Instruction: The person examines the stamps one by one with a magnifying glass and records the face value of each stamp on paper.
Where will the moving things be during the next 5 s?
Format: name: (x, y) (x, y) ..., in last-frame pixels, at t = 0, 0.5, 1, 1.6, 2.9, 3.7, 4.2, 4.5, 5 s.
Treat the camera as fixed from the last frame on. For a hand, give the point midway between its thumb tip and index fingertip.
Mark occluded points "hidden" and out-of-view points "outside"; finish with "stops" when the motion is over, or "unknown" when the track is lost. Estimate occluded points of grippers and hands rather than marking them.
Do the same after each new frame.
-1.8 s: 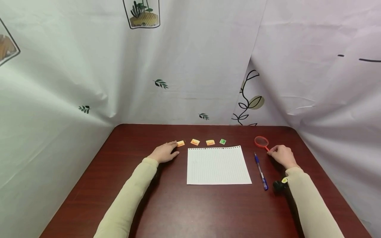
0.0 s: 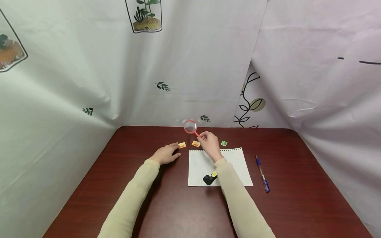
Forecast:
red magnifying glass: (192, 128) (186, 137) (185, 142) (185, 144) (185, 144) (188, 140) (198, 138) (207, 137) (224, 137)
right hand: (196, 138) (191, 147) (190, 151) (190, 153) (190, 152) (193, 149) (203, 147) (213, 146) (231, 147)

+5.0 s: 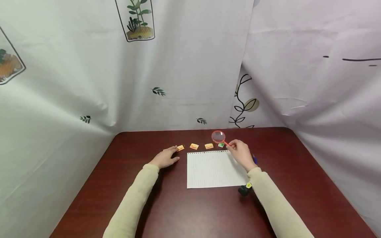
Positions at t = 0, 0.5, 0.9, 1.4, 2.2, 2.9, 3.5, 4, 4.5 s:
red magnifying glass: (220, 138) (239, 142) (251, 144) (263, 146) stops
blue ballpoint pen: (256, 161) (256, 161) (256, 161) (256, 161) (256, 161) (256, 161) (256, 161) (256, 161) (257, 174)
left hand: (175, 155) (177, 156) (181, 158) (184, 162) unknown
right hand: (227, 147) (246, 151) (260, 155) (271, 158) (273, 159) (271, 160) (267, 156) (257, 157) (253, 161)

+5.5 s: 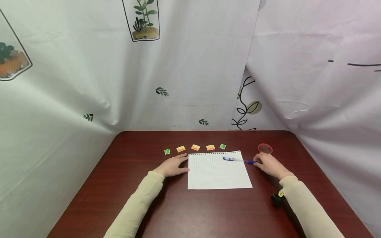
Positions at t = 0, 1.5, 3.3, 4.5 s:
blue ballpoint pen: (239, 160) (244, 144) (240, 146) (226, 148)
right hand: (254, 165) (247, 157) (224, 155) (210, 155)

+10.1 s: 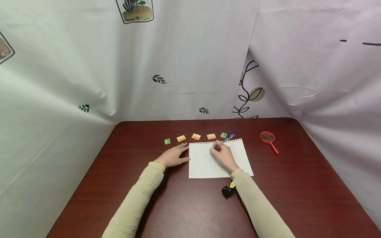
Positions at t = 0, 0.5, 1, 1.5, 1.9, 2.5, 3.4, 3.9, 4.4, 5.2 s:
blue ballpoint pen: (223, 142) (223, 143) (222, 142) (223, 141) (223, 141) (224, 141) (228, 140) (228, 141) (234, 141) (251, 149)
right hand: (210, 151) (210, 151) (210, 152) (210, 151) (211, 151) (211, 150) (213, 149) (212, 147) (217, 145) (237, 146)

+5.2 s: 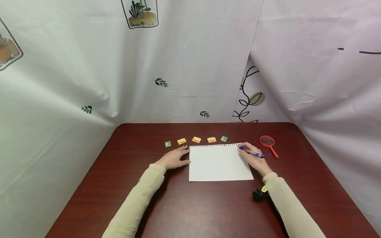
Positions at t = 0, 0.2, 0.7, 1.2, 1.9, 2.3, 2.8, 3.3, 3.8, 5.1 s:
blue ballpoint pen: (251, 152) (253, 155) (255, 162) (256, 167) stops
right hand: (238, 149) (241, 152) (246, 157) (250, 158) (254, 156) (255, 156) (254, 156) (260, 153) (272, 151) (276, 156)

